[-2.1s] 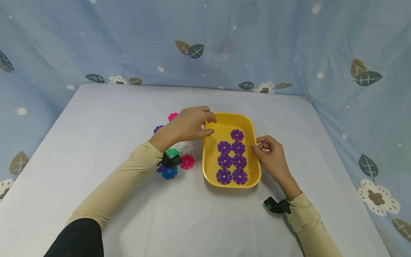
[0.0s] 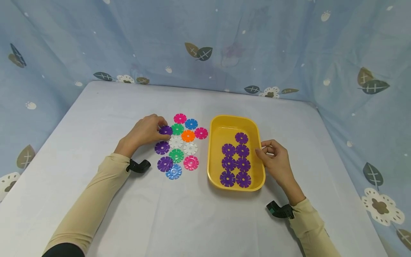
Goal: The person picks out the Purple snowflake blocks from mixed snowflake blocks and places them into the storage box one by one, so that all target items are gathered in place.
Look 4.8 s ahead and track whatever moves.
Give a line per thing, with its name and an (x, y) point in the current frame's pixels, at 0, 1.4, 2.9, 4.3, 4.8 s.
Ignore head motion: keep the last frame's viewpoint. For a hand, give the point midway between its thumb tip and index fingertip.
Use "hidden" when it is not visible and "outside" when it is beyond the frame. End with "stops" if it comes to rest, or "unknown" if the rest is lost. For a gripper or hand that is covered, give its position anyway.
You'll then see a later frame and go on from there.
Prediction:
purple snowflake block: (166, 131) (212, 125) (231, 136) stops
left hand: (166, 133) (215, 127) (233, 137) (223, 125) (193, 120)

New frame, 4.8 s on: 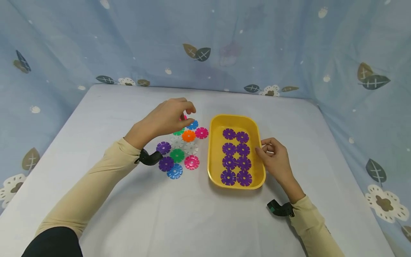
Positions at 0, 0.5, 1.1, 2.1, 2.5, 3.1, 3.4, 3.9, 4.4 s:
purple snowflake block: (166, 164) (166, 164) (166, 164) (166, 164) (164, 163) (169, 156) (187, 152) (216, 150) (228, 162)
left hand: (192, 120) (167, 133) (161, 159) (165, 166) (164, 165) (170, 161) (188, 157) (219, 155) (230, 168)

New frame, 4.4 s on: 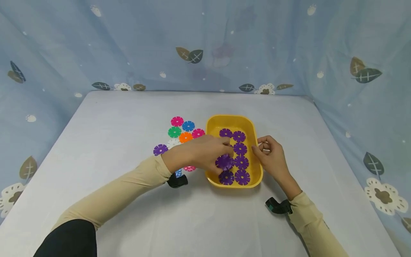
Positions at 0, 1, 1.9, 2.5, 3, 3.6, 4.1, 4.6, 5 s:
purple snowflake block: (224, 162) (223, 175) (217, 176) stops
left hand: (226, 168) (218, 181) (207, 158) (163, 149) (157, 151) stops

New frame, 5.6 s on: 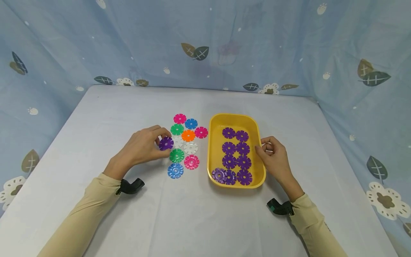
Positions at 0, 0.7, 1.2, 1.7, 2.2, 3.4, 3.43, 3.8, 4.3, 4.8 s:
purple snowflake block: (166, 143) (188, 140) (206, 140) (223, 146) (227, 153) (224, 160) (224, 160) (224, 161) (223, 159) (220, 158)
left hand: (167, 146) (190, 143) (209, 143) (227, 151) (230, 159) (221, 165) (222, 165) (222, 164) (222, 163) (224, 161)

